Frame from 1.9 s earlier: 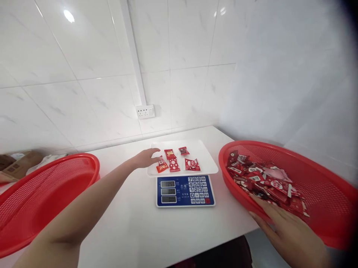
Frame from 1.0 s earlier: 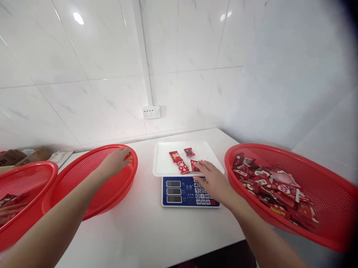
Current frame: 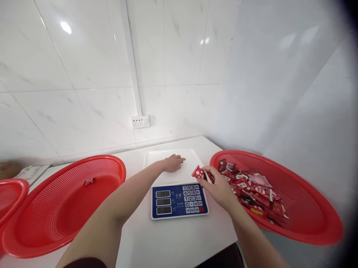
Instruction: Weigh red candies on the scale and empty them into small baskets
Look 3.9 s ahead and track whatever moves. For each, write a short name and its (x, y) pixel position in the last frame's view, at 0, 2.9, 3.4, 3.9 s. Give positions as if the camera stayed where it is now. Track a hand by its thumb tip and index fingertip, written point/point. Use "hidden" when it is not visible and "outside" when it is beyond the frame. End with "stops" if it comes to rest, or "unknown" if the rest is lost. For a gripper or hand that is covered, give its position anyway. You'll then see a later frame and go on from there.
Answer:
right hand: (199, 176)/(200, 171) (249, 202)/(241, 176) (253, 203)/(235, 181) (256, 176)/(254, 168)

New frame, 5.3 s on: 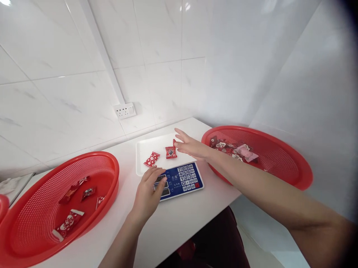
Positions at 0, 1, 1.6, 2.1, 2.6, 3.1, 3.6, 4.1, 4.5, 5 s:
red polka-dot candy: hidden hidden (235, 154) (185, 177) (165, 160) (162, 162) (162, 162) (161, 164) (163, 161) (166, 158)
long red candy with gold lettering: hidden hidden hidden (214, 191) (204, 174) (201, 199) (179, 206) (170, 216) (168, 218) (180, 217)
red candy with white label: hidden hidden hidden (196, 185) (190, 168) (188, 186) (179, 219) (169, 232) (167, 234) (177, 229)
left hand: (163, 178)/(165, 171) (155, 193)/(153, 184) (161, 194)/(161, 188) (188, 178)/(190, 171) (169, 161)/(170, 158) (180, 187)/(180, 172) (182, 218)/(188, 218) (172, 234)/(177, 227) (169, 237)/(175, 228) (180, 229)/(186, 225)
right hand: (175, 143)/(175, 129) (246, 166)/(236, 161) (246, 159)/(245, 158) (194, 179)/(196, 175) (187, 163)/(191, 161) (184, 184)/(187, 184) (175, 199)/(168, 187) (158, 162)/(161, 149) (153, 157)/(153, 149) (182, 215)/(182, 220)

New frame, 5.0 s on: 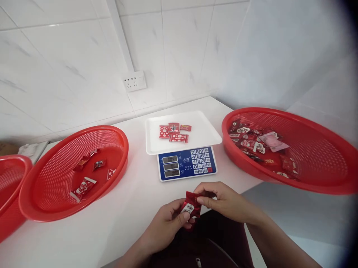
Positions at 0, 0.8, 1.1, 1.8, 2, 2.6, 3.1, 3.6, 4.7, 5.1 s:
long red candy with gold lettering: (193, 199) (198, 133) stops
red candy with white label: (189, 210) (187, 208) (189, 211) (191, 213) (191, 213) (190, 212) (191, 200) (199, 125) (193, 124) (192, 123)
left hand: (192, 212)/(197, 208) (189, 211)/(192, 212) (190, 212)/(191, 214) (189, 212)/(184, 223) (189, 213)/(182, 226) (187, 210)/(179, 226) (183, 197)/(180, 215) (172, 196)/(171, 211) (170, 198)/(169, 210) (171, 199)/(170, 211)
right hand: (195, 199)/(194, 203) (204, 136)/(204, 131) (202, 158)/(197, 154) (192, 210)/(201, 219) (192, 211)/(201, 220) (192, 210)/(194, 214) (199, 206)/(185, 190) (197, 129)/(199, 125) (178, 138)/(176, 129) (173, 141)/(170, 130)

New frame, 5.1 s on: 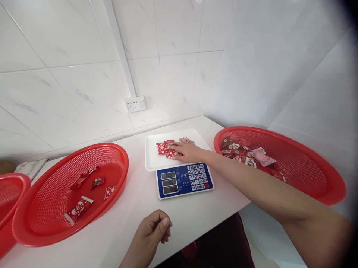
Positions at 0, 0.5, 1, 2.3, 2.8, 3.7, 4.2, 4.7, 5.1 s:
red polka-dot candy: (173, 154) (173, 154) (173, 154) (173, 154) (173, 154) (176, 153) (188, 155) (210, 175) (218, 179)
left hand: (170, 216)/(169, 230) (171, 216)/(170, 231) (169, 217)/(169, 231) (155, 205)/(155, 222) (181, 232)/(180, 241) (176, 155)/(175, 150) (186, 158)/(185, 161) (204, 176)/(205, 181) (215, 187)/(213, 188)

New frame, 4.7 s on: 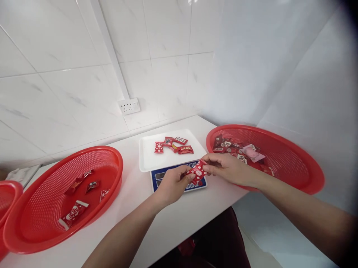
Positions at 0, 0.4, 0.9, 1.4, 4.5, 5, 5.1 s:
red polka-dot candy: (197, 172) (203, 177) (187, 166) (162, 183) (166, 154) stops
left hand: (194, 174)/(196, 178) (204, 183)/(203, 185) (185, 171)/(184, 174) (161, 188)/(164, 187) (139, 195)/(140, 187) (140, 195)/(142, 188) (142, 194)/(143, 187)
right hand: (202, 169)/(206, 171) (202, 177)/(218, 181) (191, 154)/(188, 158) (166, 145)/(166, 143) (250, 140)/(254, 149) unknown

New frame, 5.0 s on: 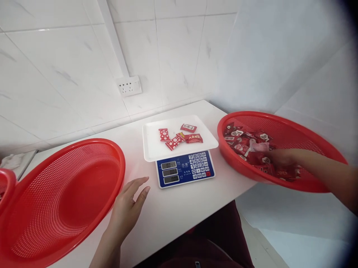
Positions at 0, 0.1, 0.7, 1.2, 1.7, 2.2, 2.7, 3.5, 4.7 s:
red polka-dot candy: (164, 135) (164, 135) (164, 135) (164, 135) (164, 135) (164, 135) (164, 135) (163, 133) (95, 156)
long red candy with gold lettering: (194, 138) (194, 138) (194, 138) (194, 138) (194, 138) (194, 138) (194, 138) hidden (184, 137)
red candy with white label: (189, 128) (189, 128) (189, 128) (189, 128) (189, 128) (189, 128) (189, 128) (189, 128) (181, 130)
left hand: (146, 187)/(147, 179) (148, 186)/(149, 178) (152, 186)/(153, 178) (148, 191)/(149, 183) (155, 192)/(157, 184) (154, 204)/(157, 193) (167, 207)/(171, 196) (169, 136)/(165, 131) (105, 151)/(104, 155)

